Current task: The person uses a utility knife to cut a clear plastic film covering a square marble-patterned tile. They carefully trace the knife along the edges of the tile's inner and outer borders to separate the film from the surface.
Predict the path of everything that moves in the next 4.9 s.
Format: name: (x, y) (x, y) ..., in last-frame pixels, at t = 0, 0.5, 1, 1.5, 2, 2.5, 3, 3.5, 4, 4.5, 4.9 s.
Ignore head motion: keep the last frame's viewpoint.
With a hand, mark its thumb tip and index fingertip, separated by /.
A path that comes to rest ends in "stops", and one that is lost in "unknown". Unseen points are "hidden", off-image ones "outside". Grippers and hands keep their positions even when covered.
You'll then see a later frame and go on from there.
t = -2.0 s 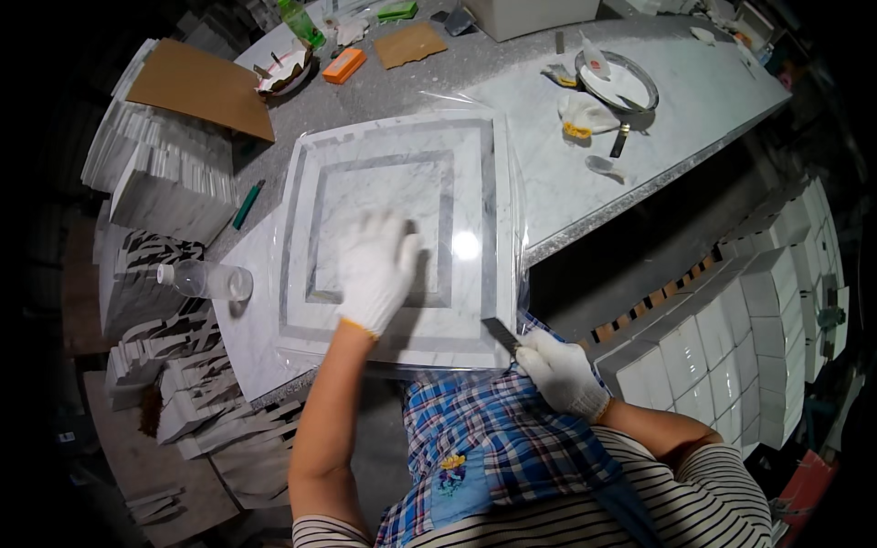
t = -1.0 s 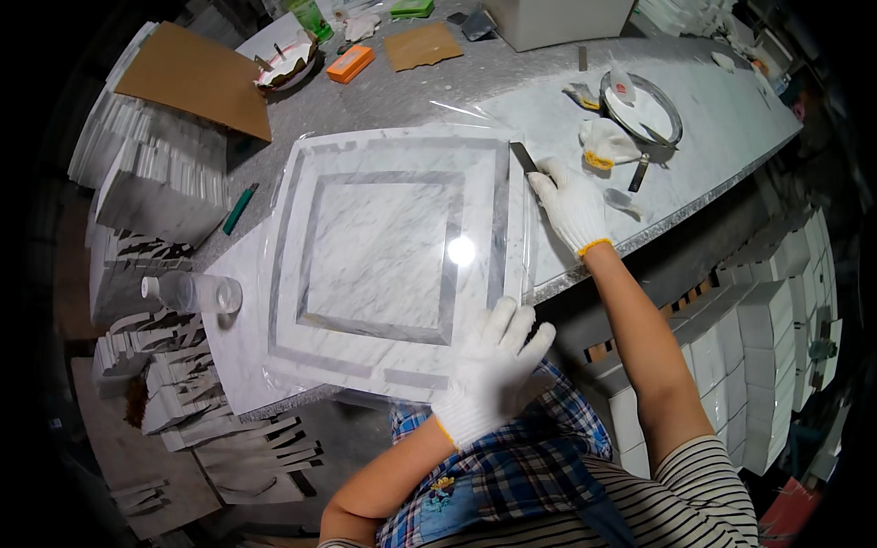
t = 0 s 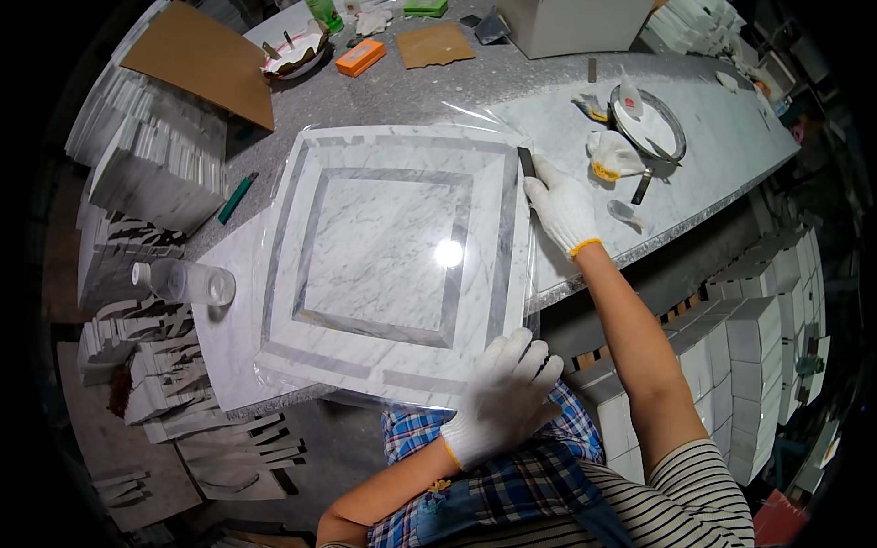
dark utility knife blade: (528, 164) (526, 167) (526, 166) (527, 173) (526, 184) (528, 195) (525, 180) (524, 192) (530, 186) (522, 207) (526, 206)
left hand: (553, 413)/(555, 371) (555, 413)/(555, 373) (554, 413)/(555, 373) (552, 411)/(551, 369) (547, 395)/(542, 346) (551, 396)/(547, 350) (543, 397)/(537, 354) (547, 397)/(541, 350) (544, 401)/(536, 360) (550, 401)/(543, 356) (547, 404)/(537, 360)
right hand: (530, 180)/(537, 161) (529, 184)/(535, 164) (528, 182)/(534, 162) (530, 191)/(535, 168) (531, 202)/(534, 178) (533, 215)/(537, 189) (529, 197)/(537, 171) (533, 212)/(533, 185) (536, 205)/(537, 177) (530, 226)/(529, 196) (535, 227)/(534, 200)

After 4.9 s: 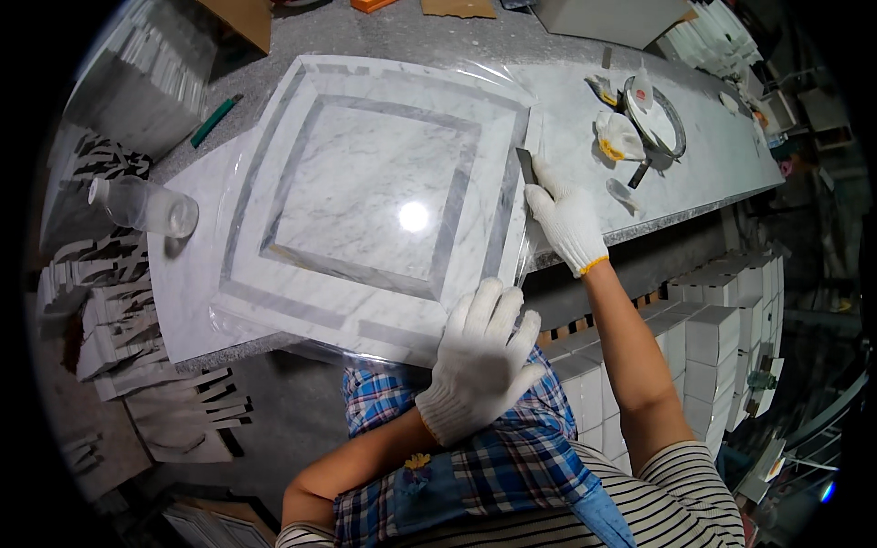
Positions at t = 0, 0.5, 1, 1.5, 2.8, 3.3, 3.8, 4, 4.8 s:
dark utility knife blade: (526, 167) (532, 176) (518, 213) (516, 231) (498, 273) (502, 275) (489, 302) (488, 307) (493, 332)
left hand: (534, 371)/(528, 323) (527, 369)/(518, 328) (518, 365)/(504, 331) (524, 380)/(518, 341) (541, 401)/(536, 378) (533, 409)/(522, 397) (521, 421)/(526, 404) (516, 422)/(524, 405) (509, 429)/(519, 413)
right hand: (534, 189)/(534, 164) (536, 198)/(536, 173) (527, 235)/(526, 204) (524, 255)/(524, 218) (510, 300)/(507, 263) (511, 301)/(512, 264) (500, 327)/(497, 289) (500, 333)/(498, 297) (508, 356)/(504, 315)

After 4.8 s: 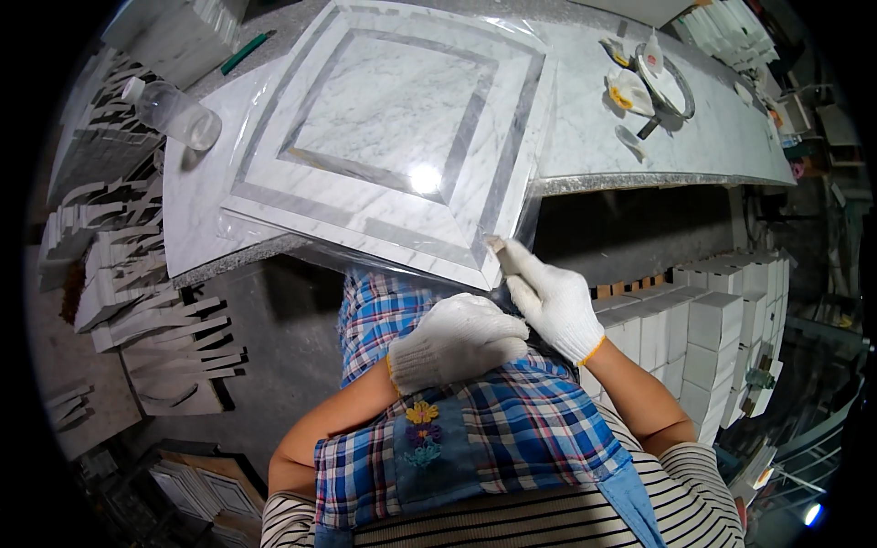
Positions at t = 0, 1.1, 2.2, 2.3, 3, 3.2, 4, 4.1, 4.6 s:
dark utility knife blade: (499, 252) (505, 256) (509, 211) (529, 204) (515, 192) (502, 206) (545, 68) (540, 48) (524, 41)
left hand: (510, 354)/(522, 336) (491, 333)/(497, 329) (452, 292)/(458, 310) (452, 291)/(458, 309) (447, 275)/(453, 281) (447, 276)/(454, 282) (409, 263)/(417, 271) (384, 258)/(384, 262) (352, 222)/(359, 251)
right hand: (513, 279)/(511, 235) (507, 293)/(515, 240) (524, 236)/(521, 235) (544, 228)/(541, 230) (526, 224)/(523, 206) (524, 228)/(520, 217) (567, 86)/(566, 84) (559, 61)/(559, 62) (542, 46)/(544, 47)

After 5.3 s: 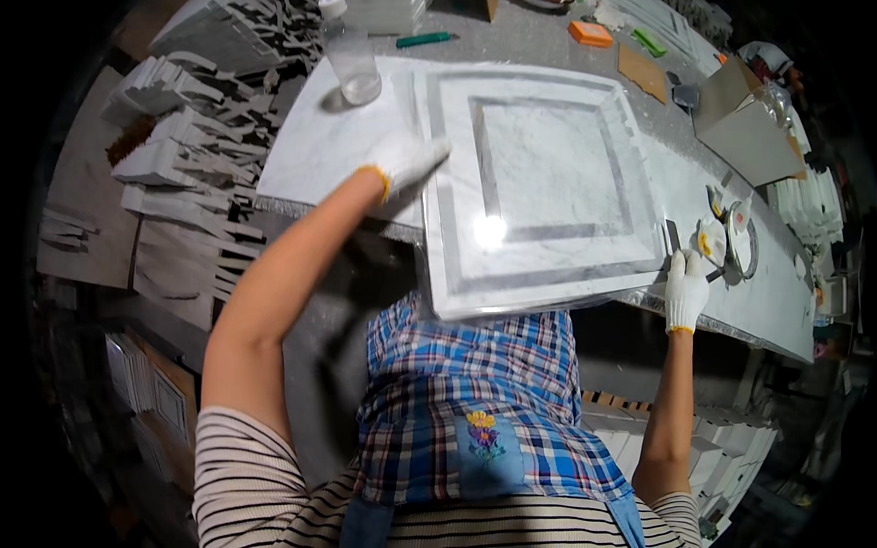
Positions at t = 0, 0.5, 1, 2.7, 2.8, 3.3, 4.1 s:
square marble tile with grey borders and clear film: (548, 171) (545, 180) (547, 181) (530, 177) stops
dark utility knife blade: (673, 237) (618, 313) (567, 326) (415, 150) (415, 150) (413, 151) (420, 161)
left hand: (447, 147)/(422, 171) (485, 87)/(457, 86) (485, 75)/(463, 83) (390, 175)/(375, 136) stops
right hand: (680, 254)/(680, 257) (625, 334)/(620, 338) (590, 339)/(587, 339) (432, 165)/(431, 144) (432, 166)/(431, 144) (430, 169)/(429, 146) (438, 174)/(431, 151)

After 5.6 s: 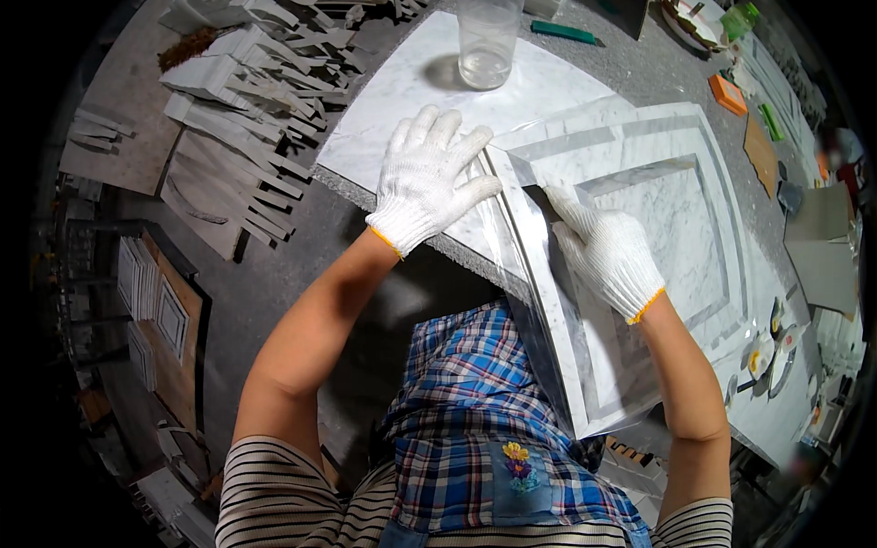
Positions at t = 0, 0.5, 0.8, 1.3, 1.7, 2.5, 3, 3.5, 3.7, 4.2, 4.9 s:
dark utility knife blade: (540, 203) (546, 216) (552, 235) (554, 273) (562, 267) (573, 303) (577, 322) (579, 331) (580, 336) (574, 311) (579, 333)
right hand: (561, 228)/(553, 190) (566, 242)/(559, 205) (574, 259)/(565, 224) (578, 299)/(566, 261) (582, 293)/(574, 253) (594, 325)/(585, 287) (601, 342)/(592, 306) (604, 352)/(594, 318) (604, 357)/(594, 325) (591, 341)/(587, 300) (595, 359)/(588, 320)

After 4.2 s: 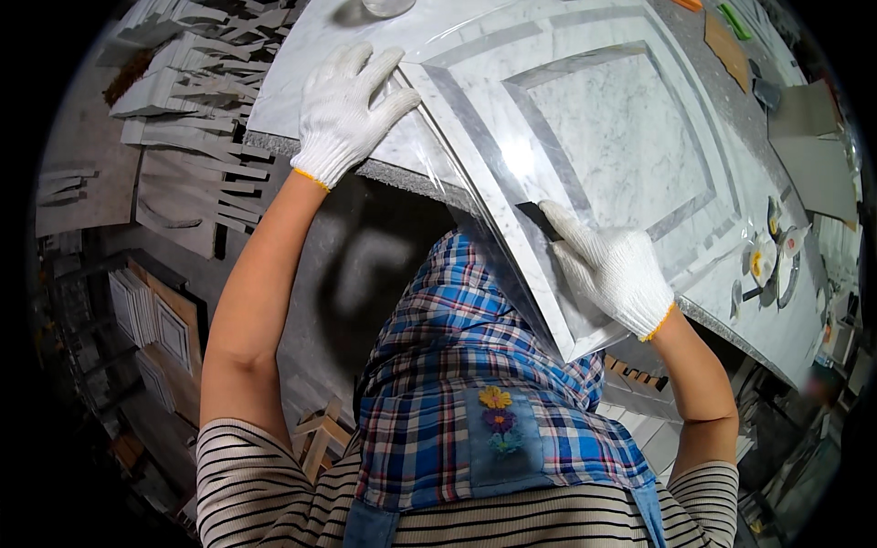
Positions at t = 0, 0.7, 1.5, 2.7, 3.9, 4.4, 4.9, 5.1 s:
dark utility knife blade: (536, 219) (545, 243) (549, 250) (541, 251) (547, 254) (543, 262) (548, 251) (536, 224)
right hand: (563, 251)/(548, 205) (570, 270)/(553, 227) (583, 273)/(559, 233) (551, 284)/(557, 236) (560, 287)/(560, 240) (559, 294)/(552, 246) (555, 288)/(562, 235) (541, 262)/(547, 210)

